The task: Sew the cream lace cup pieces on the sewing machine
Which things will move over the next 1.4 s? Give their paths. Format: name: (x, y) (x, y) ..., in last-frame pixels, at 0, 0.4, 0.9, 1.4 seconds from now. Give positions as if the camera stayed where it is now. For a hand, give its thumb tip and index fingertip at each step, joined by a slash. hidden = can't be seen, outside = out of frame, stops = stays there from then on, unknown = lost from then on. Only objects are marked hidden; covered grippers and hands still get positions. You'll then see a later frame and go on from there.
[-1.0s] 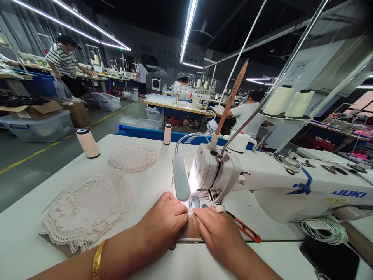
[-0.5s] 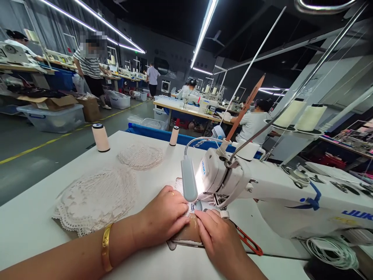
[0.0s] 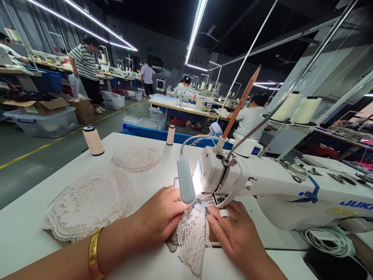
cream lace cup piece: (192, 236) (202, 219) (198, 214) (200, 209)
left hand: (182, 212)/(185, 218) (184, 224)/(183, 235) (179, 234)/(186, 240) (179, 231)/(187, 233)
right hand: (211, 218)/(204, 214) (218, 220)/(206, 222) (208, 236)/(200, 244) (210, 231)/(195, 230)

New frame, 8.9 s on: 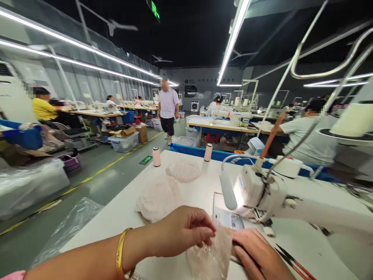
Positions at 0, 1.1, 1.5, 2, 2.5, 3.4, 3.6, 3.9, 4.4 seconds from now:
cream lace cup piece: (210, 253) (240, 268) (241, 265) (241, 266) (238, 265) (239, 264) (240, 263) (241, 261) (242, 259)
left hand: (210, 229)/(209, 232) (237, 240)/(228, 244) (240, 240)/(236, 245) (241, 241)/(234, 238) (236, 236)/(228, 240) (229, 231)/(233, 241) (228, 233)/(234, 239) (227, 232)/(232, 237) (227, 232)/(231, 237)

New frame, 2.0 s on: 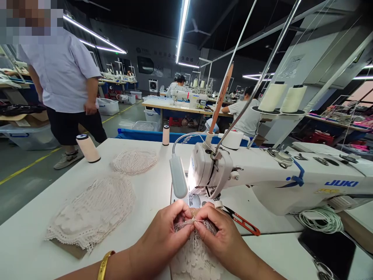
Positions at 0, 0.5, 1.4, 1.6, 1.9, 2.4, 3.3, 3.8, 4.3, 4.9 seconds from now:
cream lace cup piece: (194, 250) (192, 249) (194, 245) (195, 243) (196, 240) (196, 237) (193, 207) (190, 207) (189, 210) (191, 214)
left hand: (195, 225)/(189, 224) (191, 220)/(183, 228) (185, 216)/(189, 224) (184, 219)/(189, 222) (183, 217)/(188, 221) (184, 217)/(188, 220) (184, 211)/(187, 214) (187, 205)/(187, 218) unknown
right hand: (196, 221)/(198, 229) (197, 217)/(199, 226) (202, 214)/(191, 216) (202, 213)/(191, 213) (201, 210)/(192, 210) (202, 209)/(193, 207) (205, 211)/(198, 215) (201, 206)/(194, 210) (202, 209)/(193, 211) (204, 220)/(199, 229)

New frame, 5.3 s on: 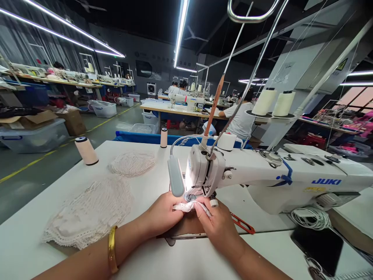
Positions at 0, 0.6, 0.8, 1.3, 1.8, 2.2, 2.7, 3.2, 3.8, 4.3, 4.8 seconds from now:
cream lace cup piece: (188, 205) (188, 215) (190, 215) (192, 212) (192, 205) (193, 208) (193, 208) (191, 203) (192, 206) (192, 202) (188, 204)
left hand: (186, 209)/(185, 216) (188, 218)/(183, 230) (186, 226)/(188, 238) (182, 220)/(186, 230) (190, 207)/(184, 224) (187, 220)/(187, 231) (183, 219)/(185, 230) unknown
right hand: (199, 201)/(195, 209) (198, 213)/(193, 220) (198, 225)/(200, 235) (200, 217)/(199, 228) (194, 216)/(188, 211) (202, 221)/(192, 227) (205, 226)/(192, 230) (199, 205)/(194, 208) (200, 224)/(191, 229) (201, 216)/(195, 224) (200, 213)/(189, 207)

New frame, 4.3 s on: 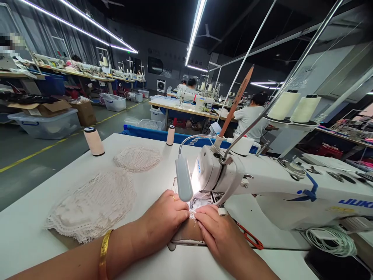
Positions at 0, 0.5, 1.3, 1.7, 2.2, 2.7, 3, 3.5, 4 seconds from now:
cream lace cup piece: (196, 205) (191, 206) (190, 241) (192, 239) (193, 225) (192, 213) (194, 210) (195, 205) (193, 206)
left hand: (183, 213)/(187, 223) (182, 207)/(184, 210) (183, 225)/(184, 232) (185, 227)/(182, 235) (185, 217)/(187, 223) (185, 239)/(184, 254) (183, 228)/(188, 239) (183, 212)/(186, 222) (184, 210)/(188, 211)
right hand: (205, 222)/(197, 229) (204, 218)/(193, 210) (208, 227)/(193, 228) (209, 228)/(196, 234) (212, 222)/(196, 224) (205, 237)/(196, 246) (208, 231)/(193, 233) (210, 222)/(192, 215) (210, 217)/(193, 201)

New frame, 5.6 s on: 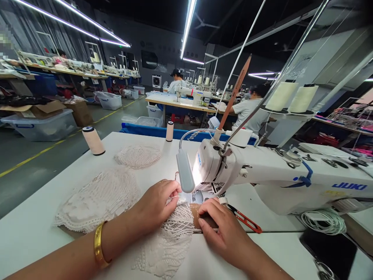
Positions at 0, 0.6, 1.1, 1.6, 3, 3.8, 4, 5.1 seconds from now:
cream lace cup piece: (168, 237) (189, 231) (207, 256) (199, 242) (198, 244) (201, 241) (202, 241) (205, 232)
right hand: (203, 219)/(201, 223) (213, 225)/(203, 218) (210, 249)/(207, 247) (197, 224)/(196, 216) (201, 218)/(196, 216) (199, 207)/(199, 213) (199, 207)/(199, 209) (206, 206)/(195, 204)

